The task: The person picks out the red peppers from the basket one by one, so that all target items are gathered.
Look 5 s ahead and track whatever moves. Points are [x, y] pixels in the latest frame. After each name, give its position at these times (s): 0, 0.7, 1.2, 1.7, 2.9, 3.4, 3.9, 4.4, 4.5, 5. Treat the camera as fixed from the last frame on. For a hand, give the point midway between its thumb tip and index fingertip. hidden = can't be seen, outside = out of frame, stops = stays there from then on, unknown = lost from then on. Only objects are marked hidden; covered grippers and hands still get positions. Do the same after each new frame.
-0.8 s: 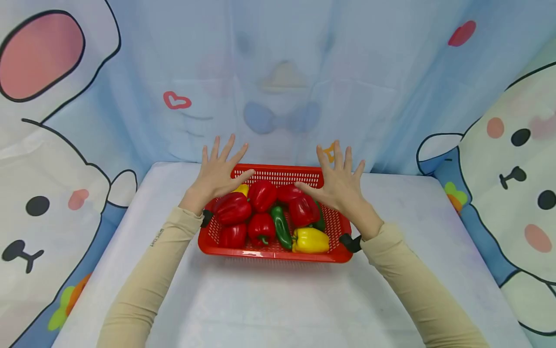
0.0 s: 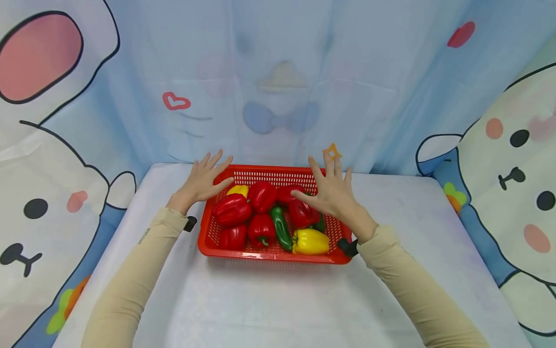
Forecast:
red bell pepper: [262, 196] [262, 196] [262, 196] [262, 196] [260, 196] [262, 193] [281, 184] [304, 171] [308, 171] [330, 163]
right hand: [317, 175] [310, 177] [294, 172] [278, 174] [274, 183] [278, 182] [295, 169] [320, 162] [324, 162] [345, 159]

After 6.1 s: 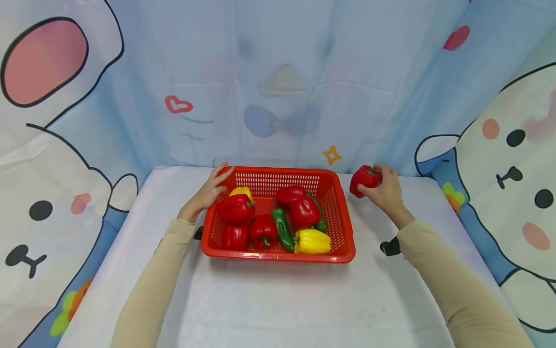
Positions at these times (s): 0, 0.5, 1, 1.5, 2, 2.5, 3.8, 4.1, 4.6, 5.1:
red bell pepper: [365, 181] [380, 189] [383, 189] [385, 188] [378, 188] [383, 190] [386, 194] stops
right hand: [381, 177] [396, 185] [399, 187] [403, 188] [395, 189] [399, 186] [395, 173] [373, 172] [329, 174] [284, 186]

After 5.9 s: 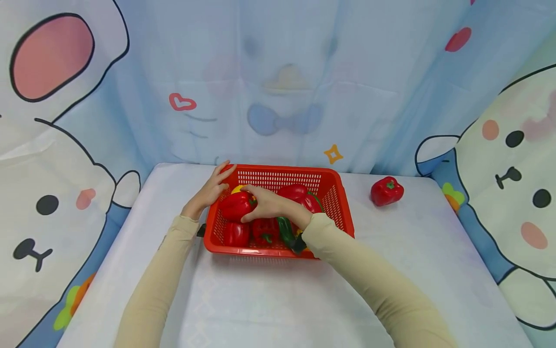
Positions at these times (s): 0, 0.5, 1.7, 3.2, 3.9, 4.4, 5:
red bell pepper: [236, 206] [238, 204] [282, 182] [368, 165] [412, 166] [429, 178] [422, 193]
right hand: [257, 204] [258, 202] [296, 177] [385, 162] [430, 163] [446, 175] [438, 189]

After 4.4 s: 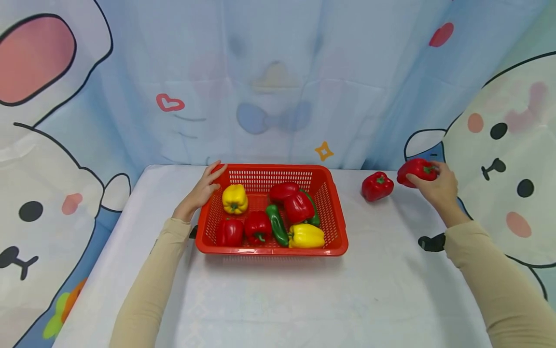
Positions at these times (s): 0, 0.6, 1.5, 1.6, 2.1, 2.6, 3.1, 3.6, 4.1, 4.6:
red bell pepper: [416, 172] [410, 187] [403, 191] stops
right hand: [434, 169] [427, 183] [421, 185] [422, 184] [422, 177] [403, 171] [378, 173] [346, 182] [315, 201] [306, 208]

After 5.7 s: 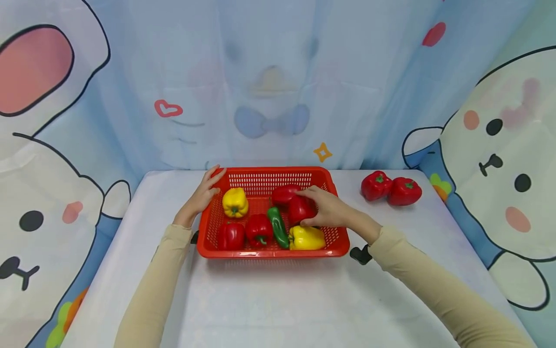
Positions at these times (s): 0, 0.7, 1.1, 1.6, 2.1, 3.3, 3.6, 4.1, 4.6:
red bell pepper: [301, 209] [307, 205] [322, 195] [353, 188] [371, 199] [381, 209] stops
right hand: [312, 208] [320, 195] [338, 185] [376, 178] [395, 189] [407, 201] [411, 202] [418, 202] [420, 202]

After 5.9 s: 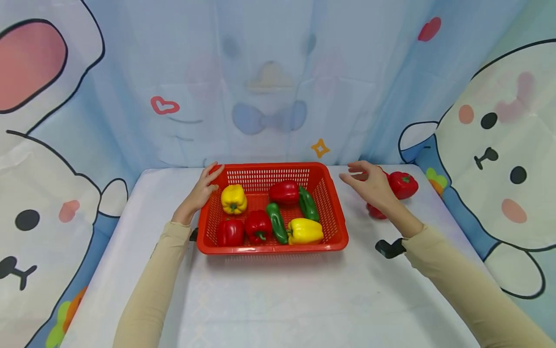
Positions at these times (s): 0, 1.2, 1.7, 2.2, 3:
right hand: [358, 171] [308, 179] [306, 186] stops

